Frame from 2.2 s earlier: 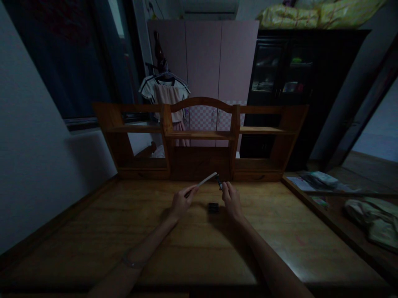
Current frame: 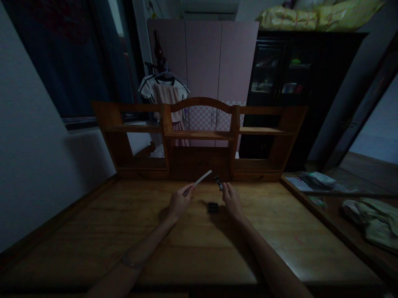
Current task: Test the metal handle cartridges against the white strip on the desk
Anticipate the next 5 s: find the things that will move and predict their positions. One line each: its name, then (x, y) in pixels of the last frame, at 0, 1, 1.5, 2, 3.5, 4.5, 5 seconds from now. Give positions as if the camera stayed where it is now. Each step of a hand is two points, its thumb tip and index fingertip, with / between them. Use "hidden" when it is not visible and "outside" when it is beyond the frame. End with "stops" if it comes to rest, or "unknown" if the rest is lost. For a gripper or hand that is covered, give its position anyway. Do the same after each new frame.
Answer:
left hand: (195, 188)/(195, 184) (200, 191)/(202, 190) (195, 186)/(199, 185) (197, 186)/(200, 185) (197, 188)/(201, 187) (194, 186)/(197, 185) (194, 185)/(196, 184)
right hand: (225, 185)/(221, 190) (219, 186)/(217, 191) (217, 185)/(216, 189) (220, 180)/(220, 185) (220, 184)/(219, 187) stops

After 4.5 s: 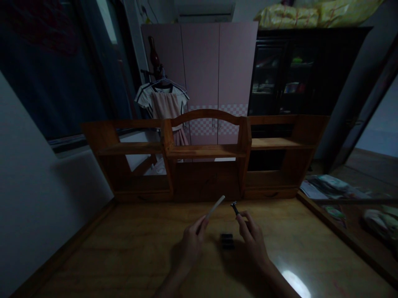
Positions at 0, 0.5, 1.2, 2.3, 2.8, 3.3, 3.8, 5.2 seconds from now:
white toothbrush: (210, 214) (208, 210) (211, 213) (208, 215) (194, 242) (191, 247) (187, 251) hidden
metal razor handle: (238, 216) (237, 215) (236, 216) (249, 211) (253, 212) (253, 214) (251, 213) (238, 216)
dark razor cartridge: (227, 236) (227, 236) (227, 236) (227, 236) (227, 236) (227, 236) (228, 235) (215, 226)
left hand: (206, 221)/(208, 216) (205, 220)/(207, 215) (208, 219)/(211, 220) (202, 220)/(206, 228) (188, 244)/(185, 246) (227, 235)/(232, 233) (229, 236)/(232, 233) (216, 229)/(214, 229)
right hand: (241, 218)/(237, 220) (239, 220)/(236, 222) (237, 221)/(236, 220) (248, 213)/(248, 212) (252, 212)/(252, 211) (249, 213)/(251, 213) (249, 213)/(249, 212) (238, 216)/(240, 219)

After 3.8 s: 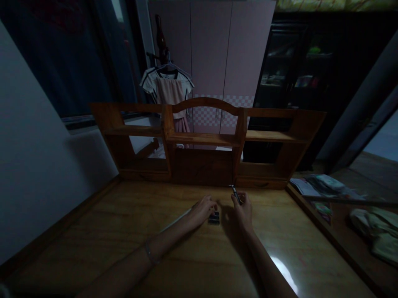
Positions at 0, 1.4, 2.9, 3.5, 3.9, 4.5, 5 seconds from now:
metal razor handle: (236, 196) (224, 197) (209, 212) stops
dark razor cartridge: (215, 213) (204, 203) (202, 210) stops
left hand: (214, 213)/(218, 210) (203, 205)/(203, 205) (201, 214)/(198, 213) (200, 214)/(205, 204) stops
right hand: (234, 195)/(235, 195) (224, 196)/(226, 200) (210, 210)/(213, 216) stops

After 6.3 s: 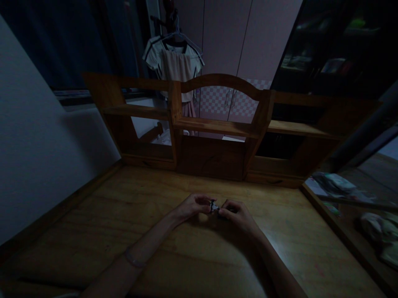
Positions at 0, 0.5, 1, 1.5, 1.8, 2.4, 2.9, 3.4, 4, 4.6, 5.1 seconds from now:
metal razor handle: (220, 210) (221, 214) (221, 211) (221, 210) (222, 211) (221, 211) (221, 211) (222, 211) (221, 209) (224, 206) (247, 208)
dark razor cartridge: (211, 206) (213, 211) (213, 206) (213, 205) (213, 206) (213, 206) (213, 206) (214, 206) (214, 204) (212, 201) (243, 186)
left hand: (211, 211)/(215, 201) (213, 216)/(218, 204) (213, 211)/(216, 200) (213, 209)/(217, 199) (212, 211)/(217, 201) (212, 211)/(217, 202) (213, 212)/(216, 202) (214, 211)/(218, 201) (215, 205)/(218, 198) (211, 199)/(213, 193) (186, 210)/(182, 209)
right hand: (221, 210)/(222, 214) (222, 216)/(225, 224) (221, 211)/(222, 219) (222, 211)/(221, 217) (222, 211)/(221, 217) (221, 212)/(222, 219) (221, 212)/(222, 220) (222, 212)/(220, 218) (224, 208)/(222, 213) (225, 208)/(223, 210) (249, 194)/(240, 197)

